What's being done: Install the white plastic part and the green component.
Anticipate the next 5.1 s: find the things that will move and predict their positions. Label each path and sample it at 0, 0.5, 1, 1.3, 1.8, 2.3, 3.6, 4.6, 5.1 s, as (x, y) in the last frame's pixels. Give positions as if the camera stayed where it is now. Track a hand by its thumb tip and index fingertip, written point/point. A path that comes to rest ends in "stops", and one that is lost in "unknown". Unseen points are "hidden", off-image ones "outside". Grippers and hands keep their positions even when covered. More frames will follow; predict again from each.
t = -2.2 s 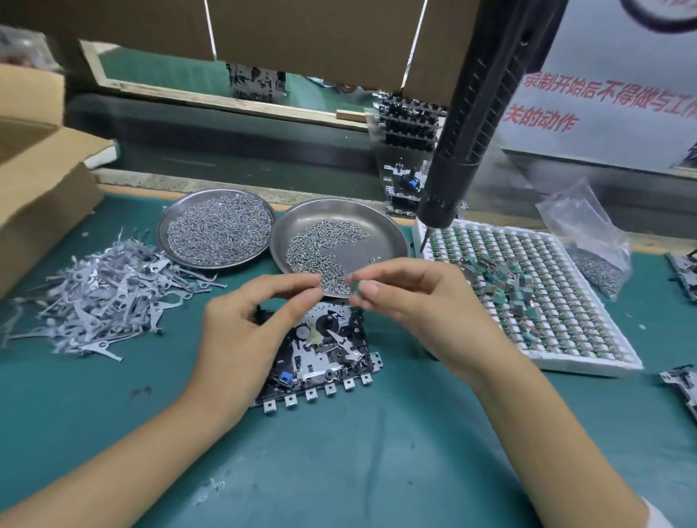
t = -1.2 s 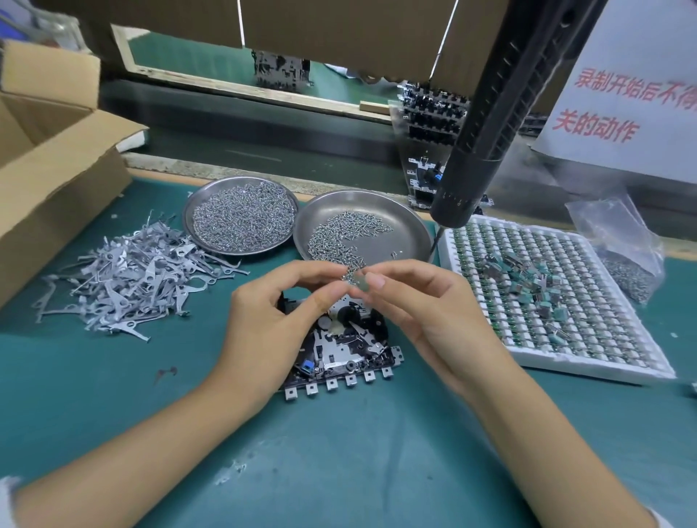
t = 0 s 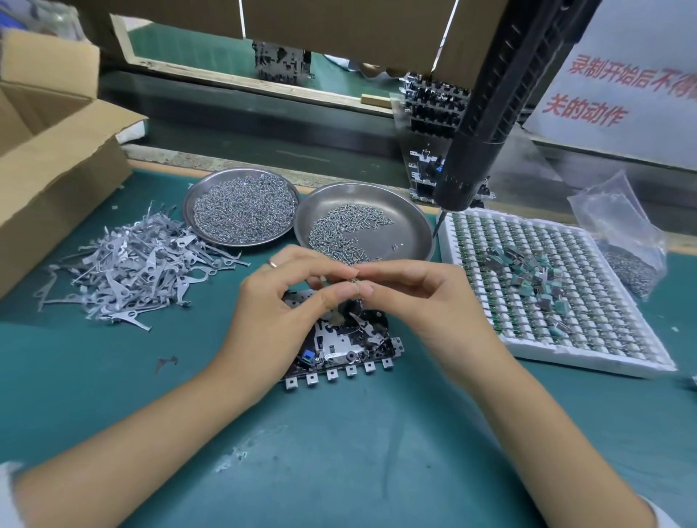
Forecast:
black electric screwdriver: (506, 76) (506, 76) (506, 76) (506, 76) (506, 76) (506, 76) (478, 141) (492, 141) (492, 147)
small green and silver component: (357, 283) (349, 296) (335, 346) (335, 347) (337, 346) (340, 351) (333, 351) (339, 350) (340, 349)
left hand: (362, 286)/(362, 271) (358, 307)/(358, 268) (302, 279)/(315, 278) (331, 317)/(338, 307) (339, 365)/(346, 318) (345, 367)/(351, 344) (339, 367)/(338, 348) (340, 368)/(345, 344) (342, 365)/(347, 342)
right hand: (357, 290)/(349, 269) (352, 306)/(346, 289) (338, 356)/(332, 349) (341, 359)/(330, 353) (345, 357)/(332, 346) (453, 173)/(537, 121) (368, 203)/(395, 184) (387, 186)/(420, 172) (378, 192)/(413, 179)

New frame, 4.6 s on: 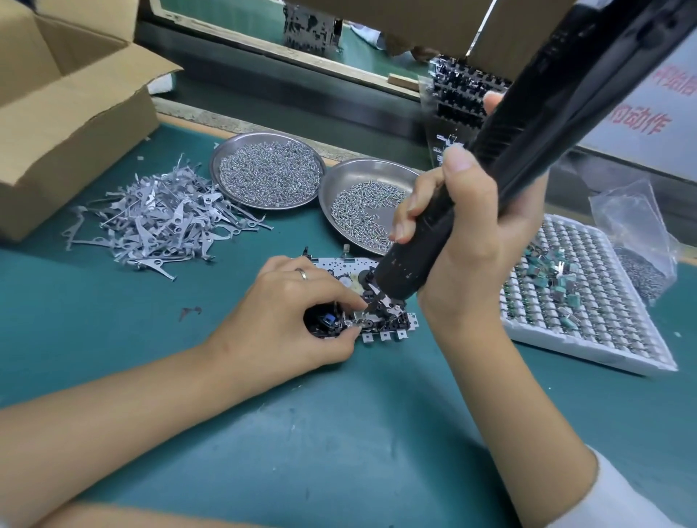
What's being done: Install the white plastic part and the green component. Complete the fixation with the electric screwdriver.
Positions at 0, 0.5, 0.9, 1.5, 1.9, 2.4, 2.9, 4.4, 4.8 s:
black and silver cassette mechanism: (353, 299) (354, 299) (354, 299) (352, 300) (351, 298) (484, 398) outside outside hidden
black and silver cassette mechanism: (446, 147) (446, 147) (446, 147) (446, 147) (446, 147) (446, 147) (446, 147) (465, 88) (401, 240)
black electric screwdriver: (534, 125) (529, 133) (577, 31) stops
left hand: (358, 333)/(364, 312) (361, 331)/(367, 310) (364, 330)/(368, 312) (369, 321)/(365, 302) (329, 239)/(340, 235) (371, 309)/(378, 286) (365, 302)/(371, 278) (431, 109)/(425, 96) (345, 263)/(330, 231)
right hand: (438, 151)/(472, 140) (427, 157)/(461, 148) (444, 241)/(479, 213) (409, 278)/(399, 258) (304, 335)/(302, 307) (441, 458)/(440, 430) (615, 434)/(609, 408) (414, 261)/(424, 210) (461, 261)/(469, 228)

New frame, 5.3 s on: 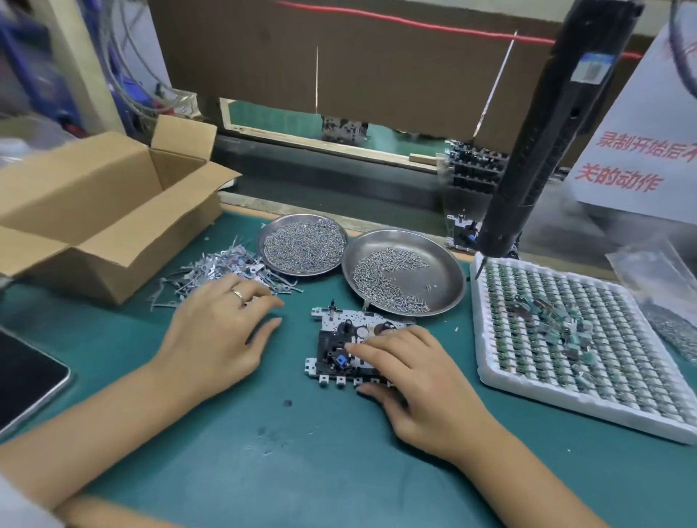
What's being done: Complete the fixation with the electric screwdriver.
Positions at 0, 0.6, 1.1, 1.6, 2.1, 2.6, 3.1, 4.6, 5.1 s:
white flat lever part: hidden (251, 288) (369, 350) (370, 355) stops
left hand: (287, 322)/(280, 316) (255, 277)/(254, 291) (363, 354)/(373, 354) (368, 352)/(377, 343) (365, 355)/(368, 345) (368, 360)/(372, 345) (358, 358)/(377, 335) (336, 284)/(340, 280) (313, 254)/(313, 252)
right hand: (361, 379)/(349, 345) (365, 366)/(358, 343) (385, 343)/(373, 326) (383, 349)/(374, 337) (382, 358)/(372, 345) (375, 362)/(368, 344) (381, 365)/(377, 360) (392, 342)/(388, 352) (392, 339)/(386, 350)

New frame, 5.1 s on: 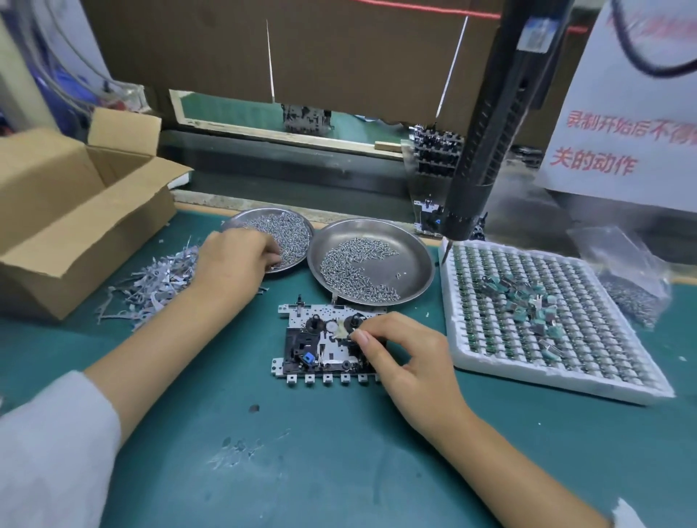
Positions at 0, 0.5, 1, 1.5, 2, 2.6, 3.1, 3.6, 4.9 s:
left hand: (276, 249)/(277, 247) (272, 244)/(276, 239) (316, 273)/(319, 261) (333, 281)/(337, 273) (350, 297)/(346, 277) (349, 302)/(346, 279) (358, 309)/(357, 284) (346, 295)/(351, 281) (350, 299)/(355, 282)
right hand: (360, 331)/(355, 343) (371, 316)/(364, 319) (373, 290)/(369, 289) (364, 279)/(364, 267) (357, 294)/(345, 289) (354, 300)/(343, 301) (354, 307)/(348, 312) (489, 287)/(477, 275) (362, 299)/(353, 288)

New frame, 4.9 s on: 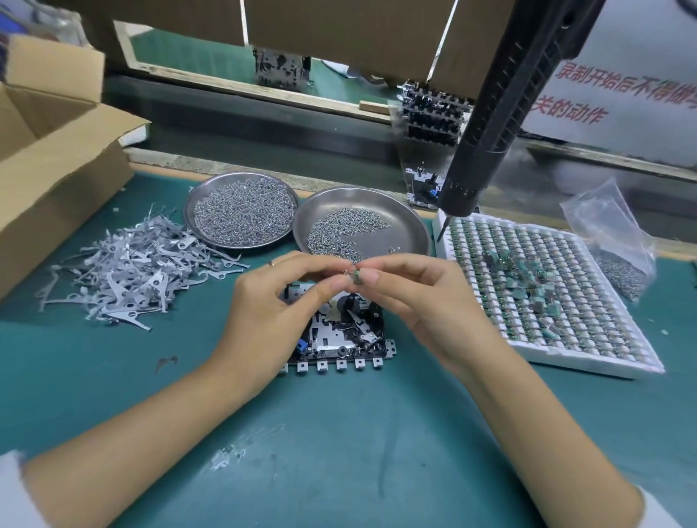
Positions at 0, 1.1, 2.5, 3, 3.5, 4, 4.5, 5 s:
black and silver cassette mechanism: (333, 327) (333, 327) (322, 330) (323, 329) (327, 327) (325, 324) (309, 329) (313, 331)
black electric screwdriver: (510, 82) (510, 82) (510, 82) (510, 82) (510, 82) (519, 46) (450, 140) (433, 170)
small green and silver component: (356, 277) (351, 278) (328, 337) (330, 338) (335, 342) (334, 340) (323, 344) (329, 342)
left hand: (348, 279)/(355, 261) (352, 281)/(357, 260) (321, 336)/(336, 307) (333, 354)/(344, 310) (339, 359)/(344, 334) (336, 358)/(348, 332) (335, 356)/(340, 333) (336, 356)/(338, 335)
right hand: (363, 280)/(352, 267) (357, 283)/(348, 264) (329, 352)/(324, 341) (339, 352)/(324, 337) (438, 192)/(508, 146) (451, 70)/(501, 47) (372, 189)/(403, 178) (362, 192)/(392, 182)

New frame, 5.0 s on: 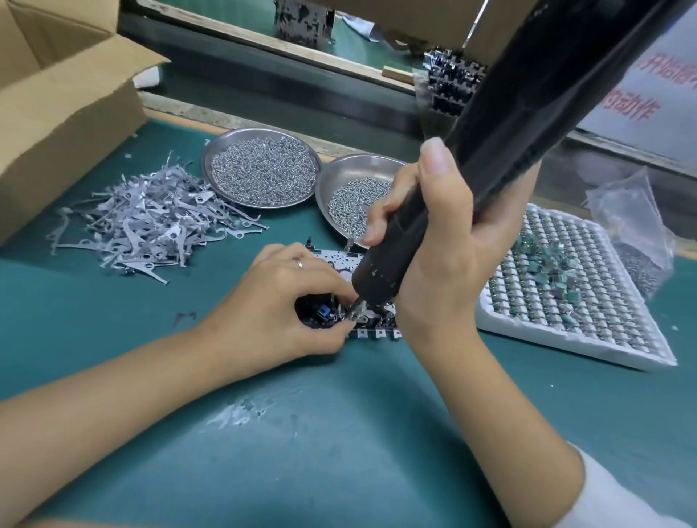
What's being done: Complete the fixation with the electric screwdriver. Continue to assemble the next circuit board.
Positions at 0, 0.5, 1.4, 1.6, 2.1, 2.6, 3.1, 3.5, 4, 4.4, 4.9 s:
black and silver cassette mechanism: (346, 295) (347, 294) (351, 294) (351, 295) (346, 301) (443, 403) outside outside stops
black and silver cassette mechanism: (457, 166) (457, 166) (457, 166) (457, 166) (457, 166) (457, 166) (457, 166) (457, 166) (457, 166) (470, 176) (445, 87)
black electric screwdriver: (512, 125) (508, 127) (513, 126) (511, 128) outside stops
left hand: (360, 324)/(361, 304) (359, 325)/(363, 305) (355, 324)/(366, 300) (355, 322)/(366, 300) (316, 230)/(335, 217) (332, 257)/(342, 243) (343, 271)/(348, 256) (338, 267)/(344, 253) (421, 166)/(425, 154) (455, 184)/(460, 162) (422, 99)/(436, 71)
right hand: (424, 147)/(451, 141) (422, 152)/(448, 146) (426, 155)/(457, 151) (434, 142)/(466, 131) (297, 319)/(306, 281) (381, 446)/(385, 422) (683, 469)/(672, 414) (411, 323)/(401, 299) (395, 258)/(381, 236) (406, 257)/(388, 235) (413, 249)/(439, 189)

